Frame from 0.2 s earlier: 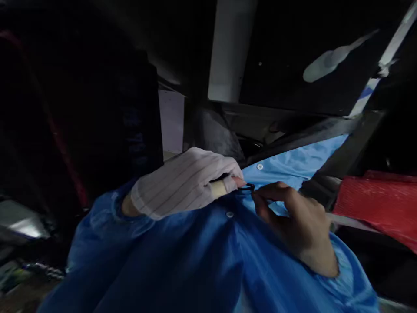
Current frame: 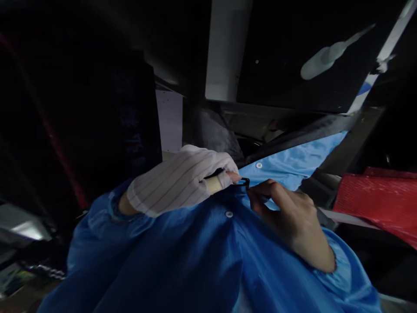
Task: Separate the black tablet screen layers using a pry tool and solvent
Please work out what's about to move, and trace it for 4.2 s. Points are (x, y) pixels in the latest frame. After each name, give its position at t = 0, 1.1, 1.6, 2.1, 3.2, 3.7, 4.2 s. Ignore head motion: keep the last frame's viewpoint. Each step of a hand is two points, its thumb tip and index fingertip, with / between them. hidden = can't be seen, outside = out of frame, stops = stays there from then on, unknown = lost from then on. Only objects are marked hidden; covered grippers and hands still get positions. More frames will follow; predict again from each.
black tablet screen panel: (222, 182) (224, 182) (224, 182) (223, 181) (228, 208) (231, 198) (227, 176)
right hand: (252, 192)/(253, 198) (252, 193)/(254, 200) (253, 193)/(254, 199) (251, 196)/(251, 200) (262, 212)/(265, 228) (262, 203)/(263, 215) (255, 187)/(256, 193)

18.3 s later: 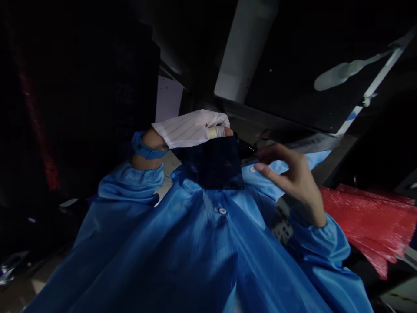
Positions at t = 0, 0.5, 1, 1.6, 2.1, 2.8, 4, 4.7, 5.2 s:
black tablet screen panel: hidden (214, 165) (218, 169) (220, 168) (221, 169) (221, 170) (220, 172) (221, 174) (227, 172)
right hand: (242, 168)/(251, 157) (244, 173)/(249, 179) (246, 178)/(250, 185) (248, 180)/(250, 185) (248, 181)/(252, 187) (250, 185)/(252, 191) (248, 183)/(251, 192) (249, 188)/(250, 195) (256, 188)/(256, 195)

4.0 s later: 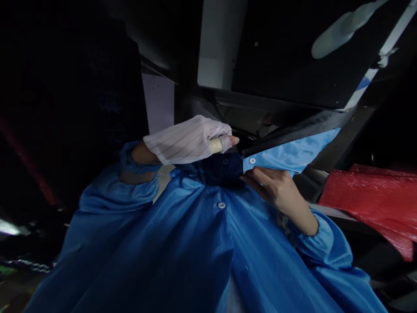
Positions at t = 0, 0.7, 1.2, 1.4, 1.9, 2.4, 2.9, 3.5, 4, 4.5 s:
black tablet screen panel: (212, 169) (214, 169) (217, 168) (217, 172) (217, 190) (221, 196) (223, 194) (218, 188) (217, 169) (213, 161)
left hand: (235, 139)/(213, 151) (242, 142)/(218, 153) (239, 142)/(214, 155) (235, 155)/(216, 167) (243, 176)/(214, 187) (241, 182)/(219, 193) (250, 178)/(222, 189) (237, 179)/(222, 169) (238, 192)/(227, 173) (237, 157)/(229, 161)
right hand: (244, 176)/(249, 184) (246, 180)/(249, 188) (252, 181)/(254, 187) (246, 184)/(249, 190) (249, 193)/(247, 197) (250, 194)/(246, 195) (251, 193)/(245, 194) (249, 192)/(245, 196) (246, 190)/(243, 192) (244, 182)/(244, 190)

